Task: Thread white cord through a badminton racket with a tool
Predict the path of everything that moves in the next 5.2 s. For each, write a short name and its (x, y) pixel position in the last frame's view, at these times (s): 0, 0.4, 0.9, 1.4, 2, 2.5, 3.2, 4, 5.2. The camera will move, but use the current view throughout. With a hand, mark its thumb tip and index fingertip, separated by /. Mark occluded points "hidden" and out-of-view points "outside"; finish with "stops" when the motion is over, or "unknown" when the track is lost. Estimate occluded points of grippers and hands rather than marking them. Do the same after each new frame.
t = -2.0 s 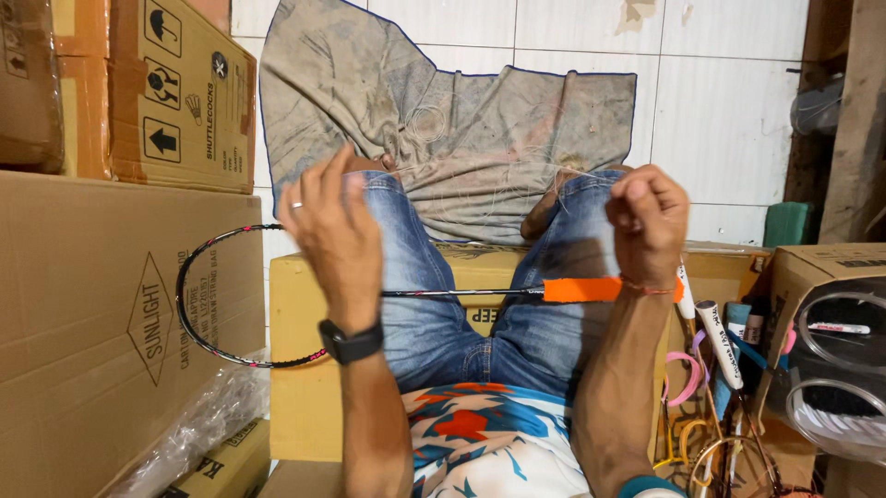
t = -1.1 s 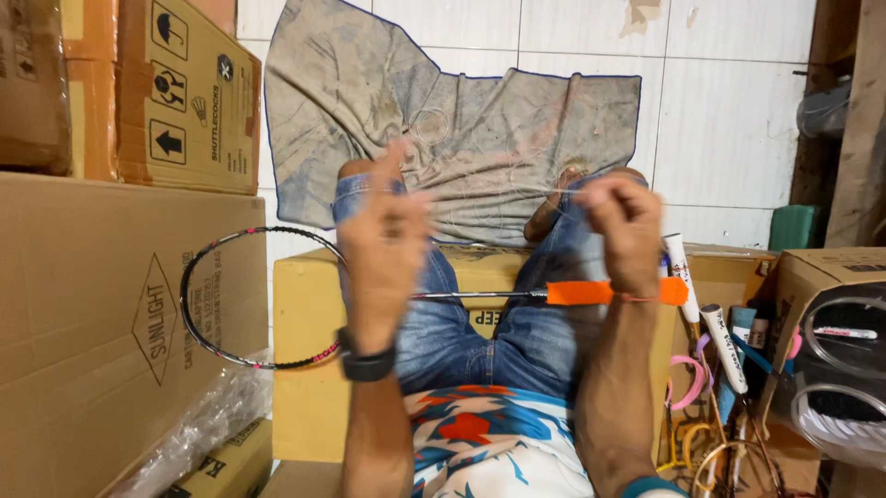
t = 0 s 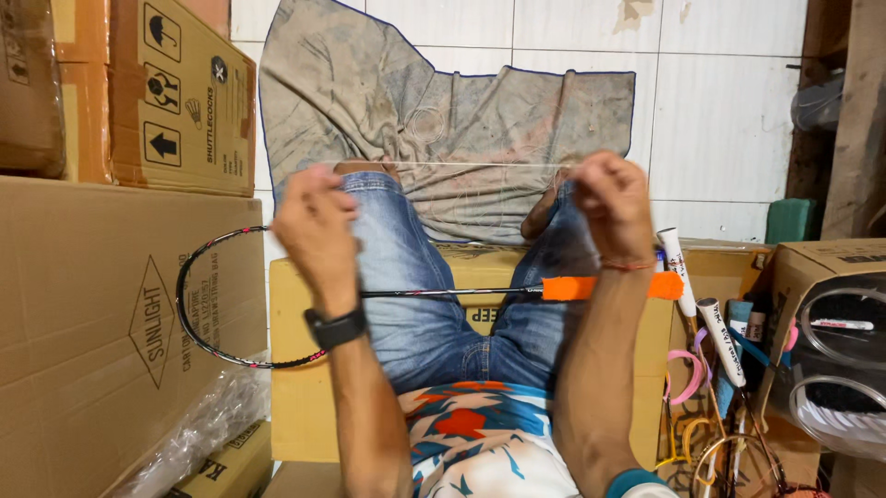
thin white cord: (464, 165) (490, 190) (476, 161) (475, 161) (511, 207) (487, 166) (462, 174) (480, 174) (527, 195)
left hand: (313, 184)/(342, 179) (418, 184)/(432, 181) (320, 158)/(347, 156) (322, 148)/(341, 159) (507, 193)/(524, 182) (413, 162)/(414, 138) (395, 176)/(405, 166) (312, 169)/(338, 174) (460, 204)/(470, 195)
right hand: (583, 165)/(576, 174) (541, 191)/(537, 195) (623, 168)/(621, 182) (630, 162)/(616, 172) (511, 192)/(506, 204) (581, 155)/(567, 167) (532, 172)/(523, 179) (663, 170)/(653, 188) (587, 186)/(587, 198)

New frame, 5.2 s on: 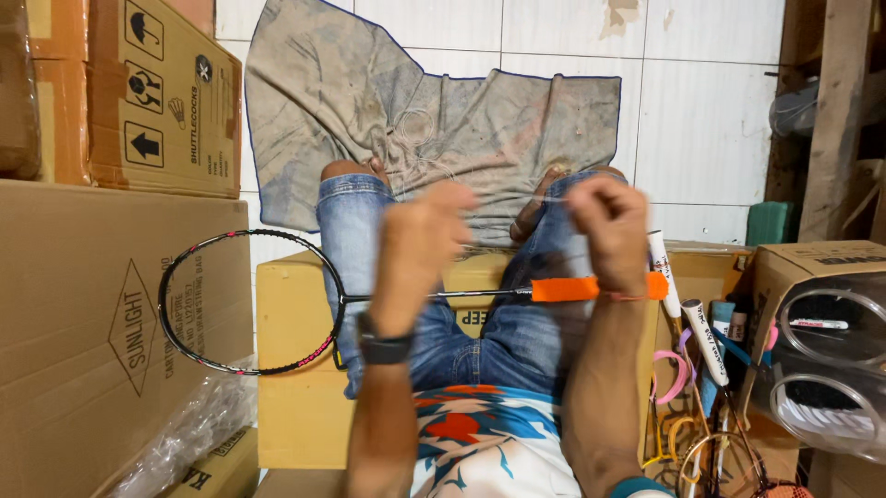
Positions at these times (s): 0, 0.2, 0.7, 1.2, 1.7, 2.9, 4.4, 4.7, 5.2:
thin white cord: (515, 199) (486, 189) (526, 209) (539, 211) (533, 203) (542, 191) (503, 154) (547, 192) (457, 172)
left hand: (449, 209)/(459, 199) (400, 183)/(403, 171) (503, 196)/(508, 194) (511, 225)/(528, 216) (465, 204)/(478, 186) (488, 215)/(489, 149) (378, 119)/(389, 132) (528, 193)/(537, 205) (349, 100)/(367, 127)
right hand: (574, 190)/(574, 202) (618, 182)/(612, 201) (546, 192)/(549, 201) (553, 202)/(553, 206) (593, 193)/(587, 193) (586, 199)/(589, 186) (645, 190)/(634, 178) (575, 198)/(565, 185) (556, 236)/(541, 236)

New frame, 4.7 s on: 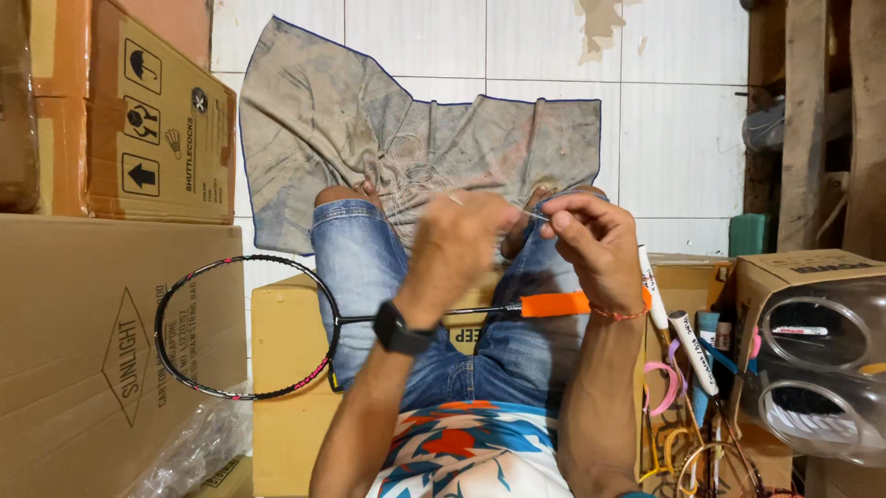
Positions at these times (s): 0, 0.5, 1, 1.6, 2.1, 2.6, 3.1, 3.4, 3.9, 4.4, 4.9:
black and pink badminton racket with orange grip: (346, 320) (346, 320) (346, 320) (346, 320) (346, 320) (340, 304) (361, 99) outside hidden (479, 346) (446, 363)
thin white cord: (529, 213) (444, 195) (509, 228) (449, 188) (449, 201) (439, 213) (446, 187) (471, 183) (580, 139) (460, 172) (435, 169)
left hand: (510, 214)/(519, 226) (341, 130)/(358, 155) (512, 232)/(502, 234) (466, 212)/(469, 222) (456, 216)/(459, 225) (397, 216)/(394, 215) (378, 131)/(382, 116) outside (507, 154)/(539, 129) (465, 339)/(484, 328) (448, 352)/(467, 343)
right hand: (555, 217)/(545, 206) (539, 254)/(525, 254) (522, 248)/(504, 229) (525, 201)/(513, 177) (506, 216)/(490, 217) (463, 275)/(470, 291) (473, 249)/(453, 249) (549, 203)/(531, 192) (683, 93)/(677, 78) outside outside

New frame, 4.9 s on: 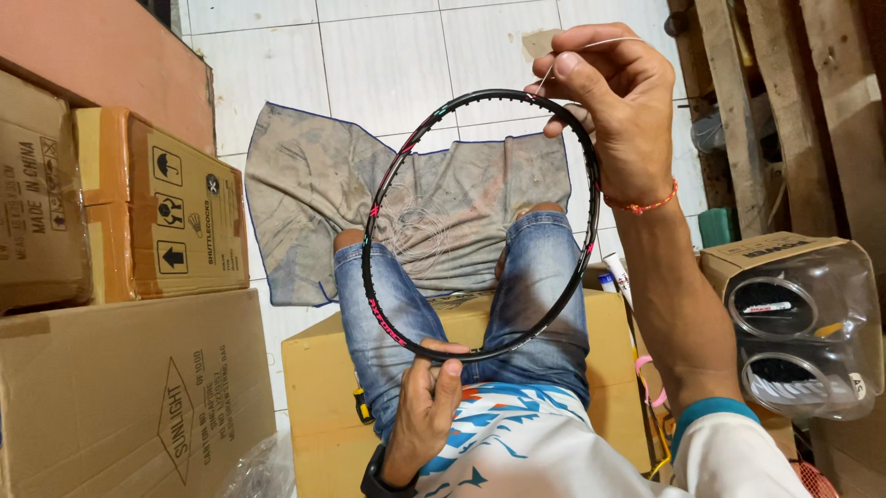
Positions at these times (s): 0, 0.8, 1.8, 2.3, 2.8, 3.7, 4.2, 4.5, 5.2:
black and pink badminton racket with orange grip: (446, 357) (444, 355) (467, 282) (465, 284) (458, 282) (446, 255) (444, 258) (443, 259) (435, 286)
thin white cord: (422, 232) (426, 234) (511, 200) (509, 203) (487, 200) (449, 199) (444, 203) (443, 203) (449, 208)
left hand: (452, 362)/(467, 354) (455, 360)/(469, 350) (475, 292)/(497, 296) (473, 295)/(494, 294) (472, 294)/(482, 300) (435, 255)/(456, 271) (433, 257)/(456, 270) (433, 255)/(457, 269) (444, 289)/(437, 277)
right hand: (558, 56)/(555, 48) (541, 102)/(532, 94) (495, 241)/(490, 232) (493, 243)/(487, 234) (471, 263)/(466, 255) (463, 275)/(459, 277) (461, 289)/(460, 293) (459, 289)/(458, 293) (457, 275)/(450, 272)

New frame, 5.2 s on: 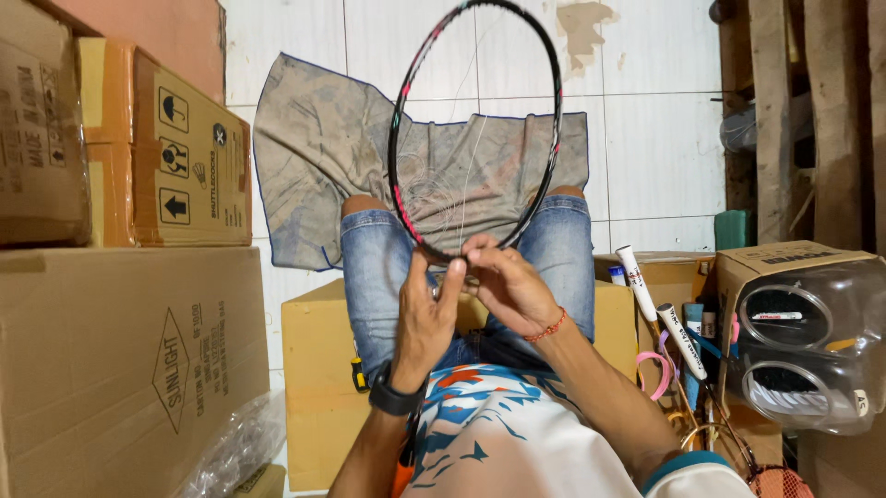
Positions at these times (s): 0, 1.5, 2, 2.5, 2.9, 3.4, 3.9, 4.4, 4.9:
black and pink badminton racket with orange grip: (448, 260) (440, 360) stops
thin white cord: (468, 180) (488, 228) (487, 229) (486, 230) (484, 231) (484, 232) (488, 233) (490, 230) (494, 227)
left hand: (456, 264)/(450, 252) (448, 361)/(459, 357) (450, 363)/(461, 360) stops
right hand: (470, 251)/(462, 248) (526, 163)/(541, 170) (525, 158)/(534, 169) (521, 160)/(525, 170) (520, 160)/(523, 170) (519, 159)/(527, 167) (523, 148)/(522, 152) (603, 85)/(598, 90) (569, 100)/(586, 82)

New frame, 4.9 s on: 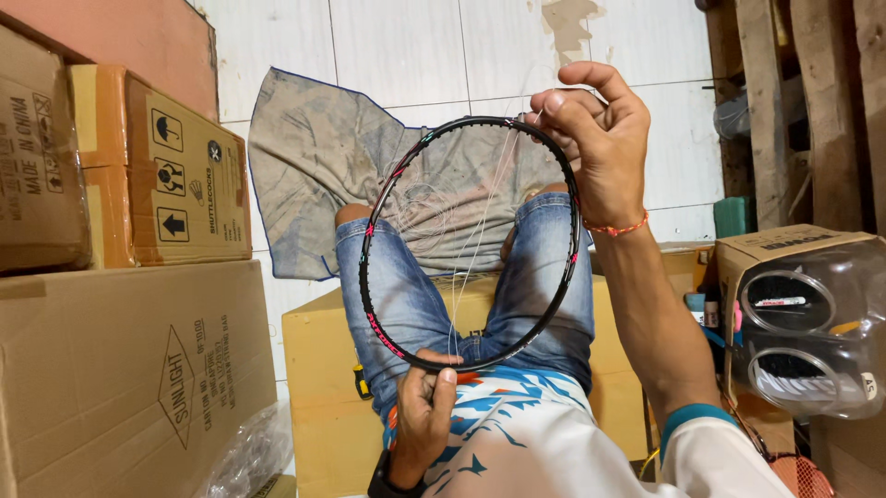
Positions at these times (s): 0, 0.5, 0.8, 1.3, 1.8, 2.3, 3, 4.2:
black and pink badminton racket with orange grip: (440, 367) (439, 367) (442, 358) (444, 247) (451, 256) (456, 256) (433, 246) (400, 215)
thin white cord: (482, 228) (480, 230) (481, 224) (468, 182) (458, 178) (465, 179) (444, 197) (420, 185)
left hand: (448, 372)/(459, 367) (447, 369)/(459, 367) (450, 359)/(462, 357) (450, 245)/(464, 250) (464, 262)/(460, 289) (464, 263)/(465, 285) (456, 248)/(455, 270) (423, 219)/(420, 223)
right hand: (549, 99)/(565, 80) (538, 108)/(543, 87) (528, 132)/(536, 122) (528, 138)/(512, 137) (470, 224)/(464, 220) (474, 224)/(470, 216) (554, 289)/(560, 288) (454, 210)/(458, 233)

